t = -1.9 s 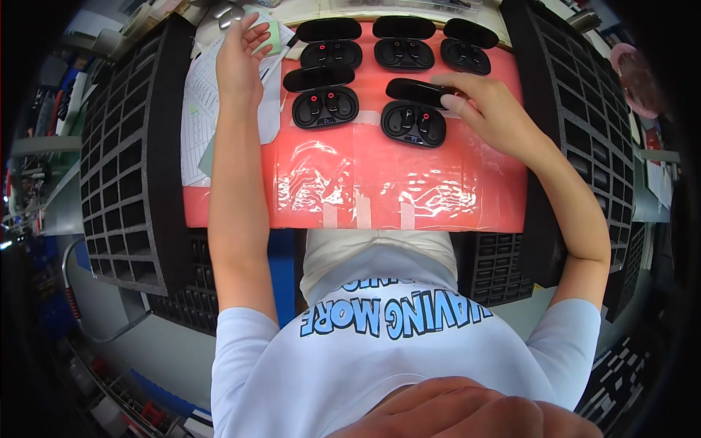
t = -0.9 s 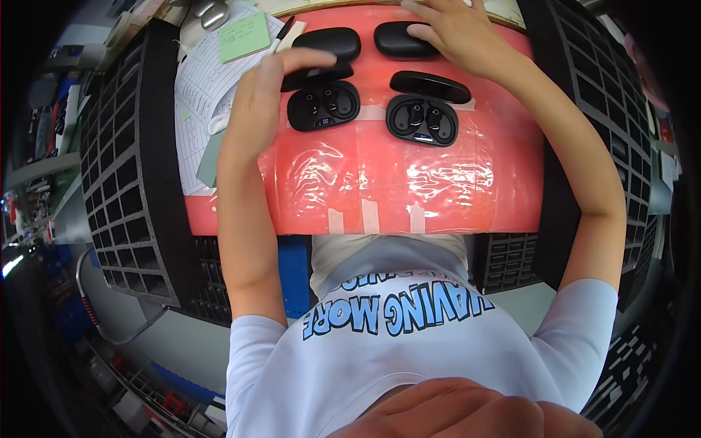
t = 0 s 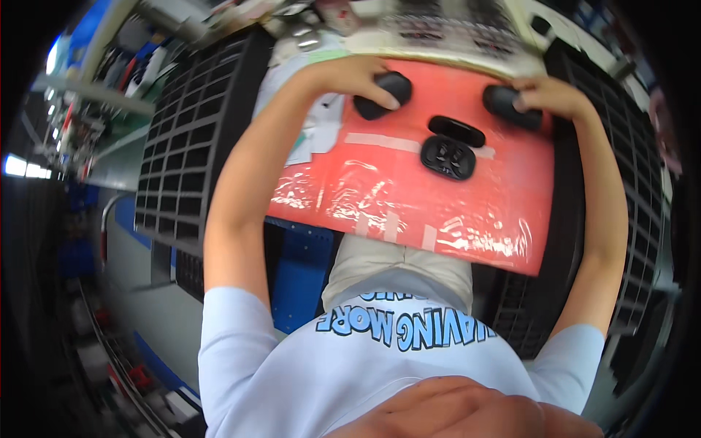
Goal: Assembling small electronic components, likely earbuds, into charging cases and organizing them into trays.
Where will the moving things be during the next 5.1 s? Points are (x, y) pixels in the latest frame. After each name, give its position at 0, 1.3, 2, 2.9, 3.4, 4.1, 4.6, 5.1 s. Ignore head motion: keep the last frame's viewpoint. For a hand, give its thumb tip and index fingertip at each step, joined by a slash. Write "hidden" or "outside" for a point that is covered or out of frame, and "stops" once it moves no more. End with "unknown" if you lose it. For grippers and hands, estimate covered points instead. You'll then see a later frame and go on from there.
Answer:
black earbud charging case: (394, 88) hidden hidden hidden hidden hidden hidden (215, 108)
black earbud charging case: (502, 101) (273, 56) hidden hidden hidden hidden hidden (221, 88)
black earbud charging case: (528, 116) (272, 30) hidden hidden hidden hidden hidden (228, 72)
black earbud charging case: (370, 104) hidden hidden hidden hidden hidden hidden (208, 133)
black earbud charging case: (449, 153) (449, 153) (449, 153) (449, 153) (453, 154) (221, 123) (201, 156) (202, 155)
black earbud charging case: hidden hidden hidden hidden (606, 215) (559, 133) (461, 101) (435, 94)
left hand: (391, 110)/(386, 85) (224, 137)/(225, 103) (245, 84)/(231, 64) (387, 127)/(393, 91) (453, 118)/(449, 107) (211, 100)/(229, 104) (222, 167)/(211, 143) (427, 118)/(408, 76)
right hand: (519, 107)/(514, 100) (282, 56)/(289, 37) (336, 73)/(325, 60) (607, 235)/(609, 213) (613, 230)/(613, 198) (576, 120)/(566, 116) (467, 105)/(462, 84) (446, 115)/(438, 76)

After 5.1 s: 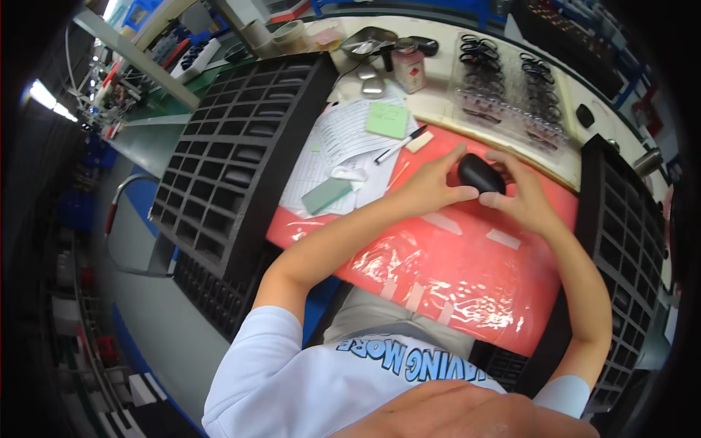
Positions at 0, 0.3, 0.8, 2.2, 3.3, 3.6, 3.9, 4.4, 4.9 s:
black earbud charging case: (481, 175) (478, 181) (473, 180) (471, 176) (471, 176) (477, 180) (475, 174) (453, 153) (445, 153)
black earbud charging case: hidden hidden hidden hidden hidden hidden hidden (621, 306) (597, 228)
black ear-hook earbud: hidden hidden hidden (458, 170) (460, 172) (469, 181) (461, 174) (448, 164) (436, 155)
black ear-hook earbud: hidden hidden hidden (495, 188) (483, 183) (485, 188) (478, 181) (466, 170) (453, 159)
left hand: (469, 197)/(458, 150) (469, 202)/(462, 157) (464, 201)/(462, 160) (447, 168)/(459, 155) (450, 185)/(460, 160) (458, 190)/(468, 176) (461, 194)/(477, 187) (442, 173)/(459, 165) (522, 238)/(536, 197)
right hand: (487, 198)/(487, 157) (499, 163)/(490, 151) (488, 62)/(485, 54) (505, 197)/(493, 178) (490, 188)/(486, 172) (498, 184)/(492, 174) (607, 197)/(605, 187) (622, 314)/(628, 289) (619, 220)/(614, 193)

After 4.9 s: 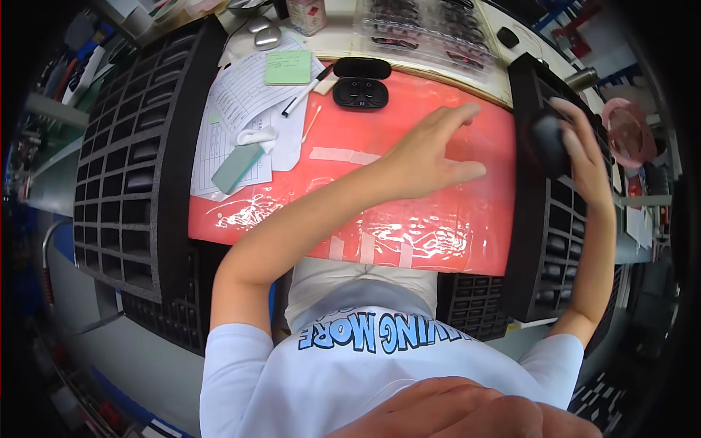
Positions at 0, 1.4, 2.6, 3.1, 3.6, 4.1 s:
black earbud charging case: (548, 142) (428, 95) stops
black ear-hook earbud: hidden hidden (459, 103) (451, 98) (438, 106) hidden
left hand: (470, 162)/(477, 117) (435, 137)/(436, 110) (407, 102)/(418, 93) (414, 108)/(417, 81) (416, 120)/(430, 99) (426, 143)/(438, 112)
right hand: (573, 133)/(562, 108) outside (472, 110)/(453, 88) (460, 103)/(451, 89) (448, 101)/(442, 93) (576, 99)/(579, 93)

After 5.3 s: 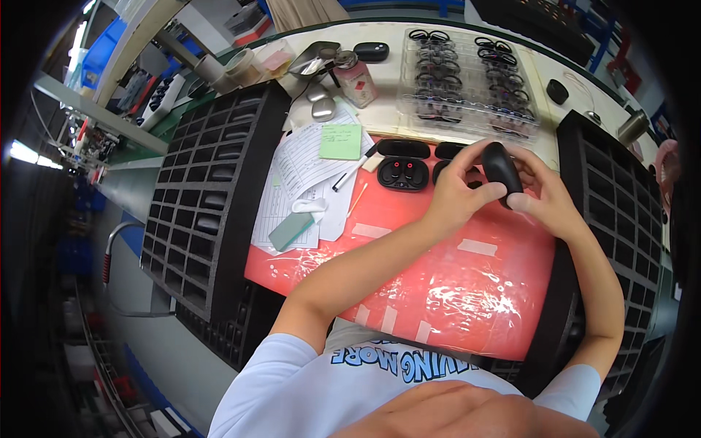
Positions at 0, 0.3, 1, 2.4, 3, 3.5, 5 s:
black earbud charging case: (502, 173) (522, 169) (516, 180) (512, 175) stops
left hand: (504, 187)/(488, 137) (508, 224)/(509, 170) (513, 252)/(528, 224) (485, 165)/(499, 162) (498, 181)/(507, 159) (495, 198)/(503, 191) (422, 203)/(424, 169)
right hand: (521, 187)/(504, 149) (538, 145)/(527, 137) (522, 73)/(522, 67) (532, 179)/(522, 159) (522, 172)/(526, 166) (603, 224)/(607, 204) (478, 160)/(465, 148)

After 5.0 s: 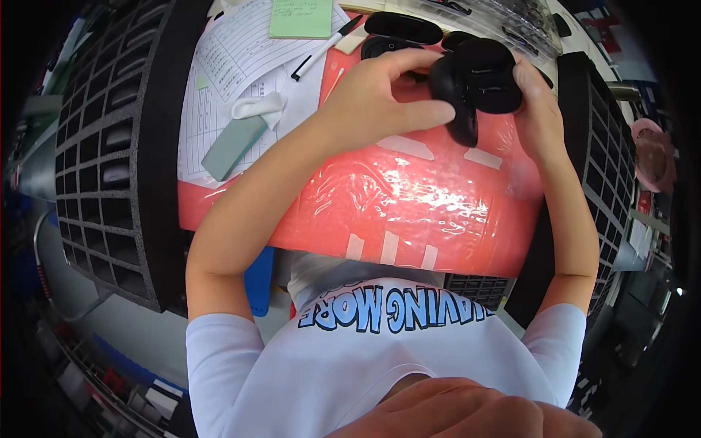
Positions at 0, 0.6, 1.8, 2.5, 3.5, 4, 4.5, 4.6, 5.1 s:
black earbud charging case: (471, 91) (398, 125) (398, 125) (398, 125) (398, 125) (396, 104) (412, 103) (393, 117) (393, 117)
black earbud charging case: hidden hidden hidden hidden hidden hidden (548, 300) (558, 282) (555, 197)
black ear-hook earbud: hidden hidden hidden (427, 71) (396, 126) hidden hidden hidden (377, 123)
black ear-hook earbud: hidden hidden outside (490, 116) (417, 132) hidden hidden hidden (405, 130)
left hand: (445, 104)/(438, 60) (365, 14)/(373, 1) (353, 9)/outside (405, 64)/(430, 46) (385, 140)/(380, 115) (414, 160)/(431, 153) (452, 167)/(466, 155) (490, 188)/(504, 174) (527, 224)/(555, 147)
right hand: (509, 67)/(480, 47) (423, 62)/(413, 44) outside (502, 116)/(478, 94) (431, 141)/(421, 121) (625, 211)/(630, 195) (562, 288)/(574, 269) (560, 291)/(573, 271) (579, 184)/(571, 152)

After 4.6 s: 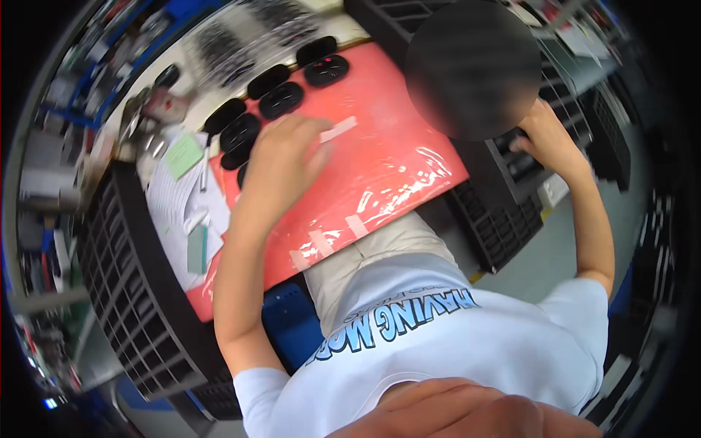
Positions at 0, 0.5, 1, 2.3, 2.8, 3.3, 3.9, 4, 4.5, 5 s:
black earbud charging case: (512, 143) (356, 100) (323, 77) (285, 111) (305, 125) (305, 125) (305, 125) (305, 125) (304, 122) (303, 131)
black ear-hook earbud: hidden hidden hidden hidden (313, 110) (294, 111) (291, 114) (300, 124) (305, 131) (300, 140)
black ear-hook earbud: hidden hidden hidden outside (334, 97) (315, 93) (309, 101) (313, 112) (317, 126) (317, 126)
left hand: (327, 148)/(325, 130) (363, 138)/(321, 79) (320, 119)/(286, 81) (302, 118)/(289, 92) (295, 109)/(301, 106) (275, 115)/(286, 95) (291, 130)/(283, 103) (302, 135)/(290, 112) (305, 138)/(294, 126) (373, 178)/(449, 198)
right hand: (524, 147)/(510, 120) (366, 70)/(347, 62) (312, 45)/(300, 49) outside (315, 98)/(318, 107) (323, 85)/(295, 82) (321, 97)/(304, 90) (319, 111)/(312, 103) (309, 93)/(299, 83) (313, 98)/(302, 94)

